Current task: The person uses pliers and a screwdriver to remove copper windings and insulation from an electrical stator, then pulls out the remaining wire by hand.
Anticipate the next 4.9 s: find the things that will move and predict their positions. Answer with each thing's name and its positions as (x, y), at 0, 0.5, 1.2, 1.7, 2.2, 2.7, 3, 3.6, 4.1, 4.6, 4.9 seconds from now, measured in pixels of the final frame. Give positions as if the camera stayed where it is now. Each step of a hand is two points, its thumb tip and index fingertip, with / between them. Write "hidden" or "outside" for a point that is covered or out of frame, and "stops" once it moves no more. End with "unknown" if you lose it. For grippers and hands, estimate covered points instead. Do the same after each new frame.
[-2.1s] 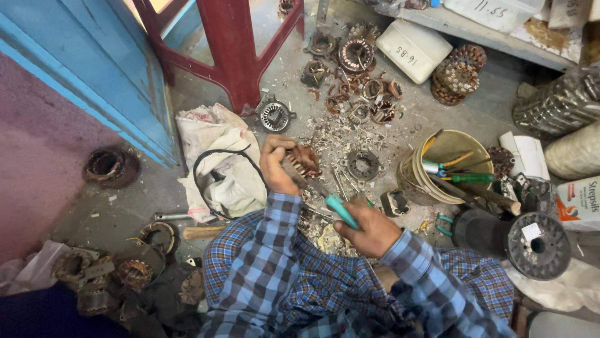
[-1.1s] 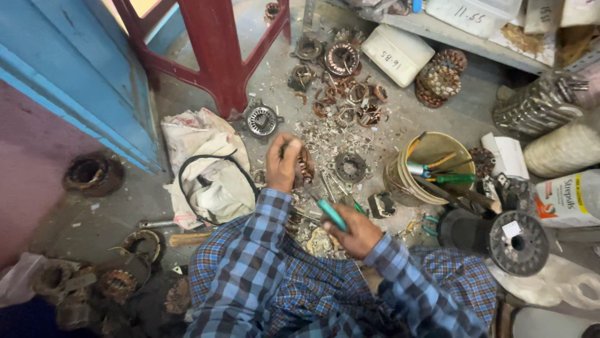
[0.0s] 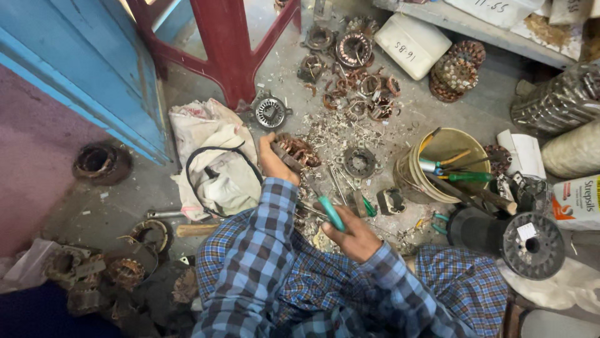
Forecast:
copper-wound stator: (294, 153) (303, 155) (308, 158) (310, 157) (293, 150) (316, 158) (316, 153) (317, 157) (302, 152) (314, 154) (323, 151)
teal-handled pliers: (327, 207) (337, 199) (338, 208) (339, 207) (326, 199) (343, 199) (338, 199) (334, 205) (332, 195) (338, 195) (342, 199)
left hand: (270, 132)/(280, 135) (285, 135)/(288, 134) (288, 139)/(290, 137) (291, 139)/(296, 137) (264, 131)/(280, 136) (300, 136)/(301, 133) (309, 143)/(305, 134) (317, 149)/(311, 137) (281, 132)/(292, 134) (303, 134)/(304, 133) (327, 149)/(317, 130)
right hand: (324, 225)/(321, 210) (336, 216)/(337, 197) (334, 224)/(335, 203) (332, 217)/(333, 214) (320, 221)/(319, 201) (342, 216)/(343, 201) (333, 218)/(331, 205) (328, 218)/(328, 210) (327, 215)/(328, 193) (339, 216)/(340, 200) (336, 217)/(333, 208)

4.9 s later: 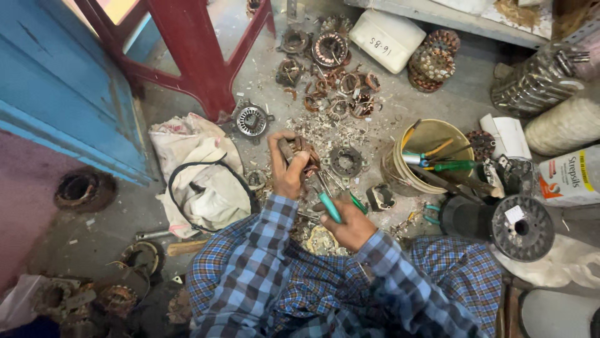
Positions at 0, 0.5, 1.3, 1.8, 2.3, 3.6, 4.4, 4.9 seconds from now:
copper-wound stator: (300, 157) (281, 158) (294, 160) (296, 158) (285, 155) (293, 161) (283, 165) (282, 153)
teal-handled pliers: (326, 201) (316, 200) (325, 204) (331, 201) (312, 198) (322, 198) (307, 196) (338, 188)
left hand: (304, 154)/(292, 136) (262, 145)/(279, 141) (277, 141)/(295, 139) (284, 144)/(286, 139) (262, 143)/(279, 141) (275, 143)/(289, 142) (257, 147)/(276, 145) (255, 138)/(278, 134)
right hand: (322, 220)/(319, 211) (309, 220)/(304, 207) (320, 221)/(321, 215) (330, 218)/(327, 202) (308, 214)/(301, 208) (323, 219)/(323, 202) (294, 210)/(294, 207) (340, 211)/(338, 184)

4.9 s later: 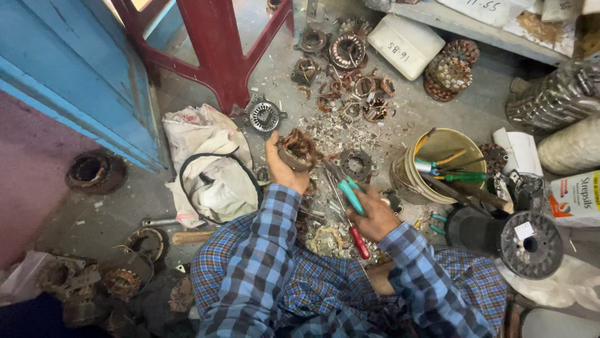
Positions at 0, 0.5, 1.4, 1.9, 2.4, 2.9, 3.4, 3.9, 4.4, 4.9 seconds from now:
copper-wound stator: (296, 151) (309, 153) (297, 152) (316, 154) (300, 152) (318, 156) (315, 147) (312, 151) (292, 149) (310, 152)
teal-handled pliers: (349, 191) (340, 198) (327, 197) (337, 197) (329, 192) (338, 193) (329, 198) (333, 201) (326, 196) (334, 193)
left hand: (271, 134)/(294, 131) (299, 137)/(302, 127) (277, 140)/(289, 133) (308, 142)/(310, 134) (280, 139)/(294, 132) (308, 143)/(312, 134) (323, 150)/(312, 128) (319, 149)/(312, 137) (272, 139)/(286, 133) (310, 145)/(305, 134)
right hand: (350, 213)/(349, 186) (338, 219)/(340, 200) (317, 221)/(317, 195) (338, 218)/(334, 195) (320, 213)/(316, 191) (336, 214)/(341, 187) (327, 230)/(322, 219) (330, 228)/(325, 219) (317, 223)/(314, 192) (331, 217)/(333, 184)

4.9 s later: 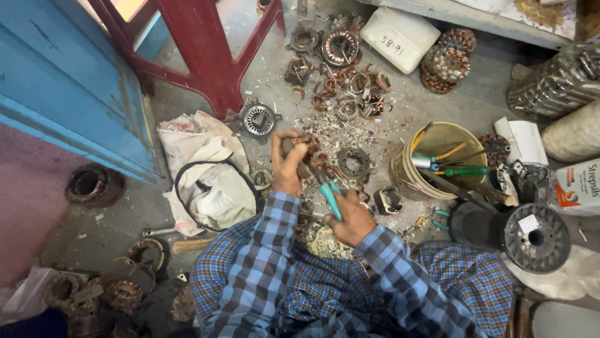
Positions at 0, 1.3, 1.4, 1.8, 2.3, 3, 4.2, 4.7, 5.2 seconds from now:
copper-wound stator: (301, 153) (296, 151) (297, 152) (305, 154) (299, 150) (290, 158) (256, 166) (251, 175) (247, 184)
teal-handled pliers: (329, 193) (329, 189) (328, 190) (329, 188) (324, 194) (334, 195) (357, 235) (355, 234) (352, 232)
left hand: (301, 147)/(295, 135) (288, 142)/(288, 131) (289, 143)/(289, 131) (300, 148)/(302, 134) (308, 149)/(299, 132) (285, 140)/(281, 125) (261, 170)/(258, 165) (261, 194)/(255, 183) (255, 156)/(255, 149)
right hand: (327, 218)/(328, 184) (328, 214)/(330, 183) (327, 216)/(329, 183) (329, 212)/(332, 185) (325, 225)/(317, 210) (330, 218)/(329, 196) (353, 251)/(368, 241) (320, 224)/(316, 196) (302, 205)/(302, 195)

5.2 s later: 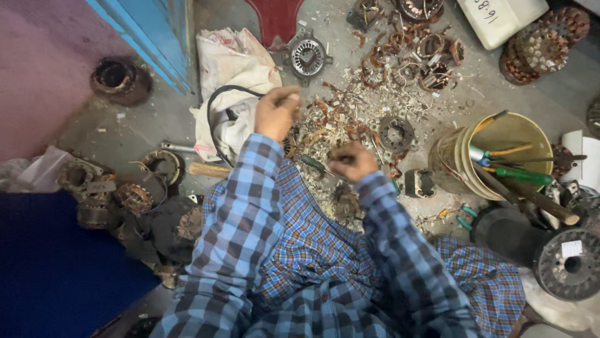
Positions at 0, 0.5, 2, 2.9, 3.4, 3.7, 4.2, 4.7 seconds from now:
bunch of copper wire scraps: (319, 127) (329, 135) (328, 119) (347, 137) (340, 121) (323, 97) (319, 96) (317, 97)
left hand: (294, 99)/(296, 91) (338, 97)/(345, 117) (333, 85)/(334, 96) (351, 126)/(351, 126) (341, 79)/(359, 99) (304, 59)/(324, 78) (301, 59)/(318, 74) (303, 60)/(318, 75)
right hand: (331, 166)/(332, 155) (350, 135)/(353, 122) (361, 127)/(364, 109) (380, 118)/(370, 114) (355, 125)/(358, 100) (377, 134)/(375, 122) (406, 143)/(407, 136) (402, 149)/(410, 140)

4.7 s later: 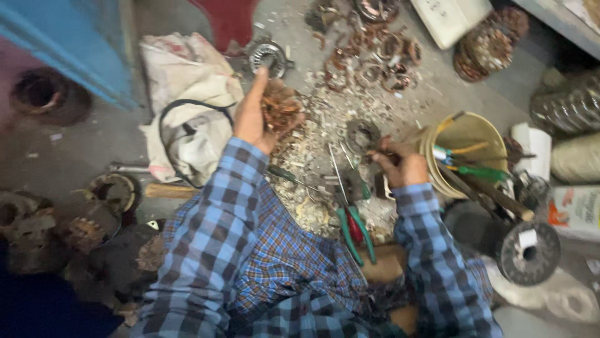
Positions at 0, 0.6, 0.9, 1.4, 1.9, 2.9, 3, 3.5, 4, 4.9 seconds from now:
teal-handled pliers: (352, 221) (352, 221) (352, 221) (352, 221) (352, 221) (352, 221) (352, 221) (352, 221) (352, 221) (342, 236)
bunch of copper wire scraps: (280, 108) (245, 85) (226, 81) (235, 80) (255, 98) (369, 43) (364, 39) (365, 43) stops
small dark stator with windings: (323, 16) (323, 16) (323, 16) (323, 16) (323, 16) (323, 16) (323, 16) (316, 6) (313, 21) (300, 155)
left hand: (260, 71)/(279, 86) (204, 52)/(232, 59) (181, 52)/(211, 51) (198, 50)/(216, 49) (237, 62)/(244, 68) (197, 64)/(210, 60) (193, 65)/(203, 60) (214, 69)/(214, 66) (211, 61)/(211, 57) (254, 128)/(288, 130)
right hand: (371, 156)/(378, 146) (286, 121)/(283, 110) (293, 123)/(298, 117) (286, 88)/(294, 82) (295, 84)/(295, 62) (367, 37)/(380, 9) (366, 36)/(376, 13) (312, 40)/(312, 10) (305, 21)/(315, 4) (347, 250)/(357, 230)

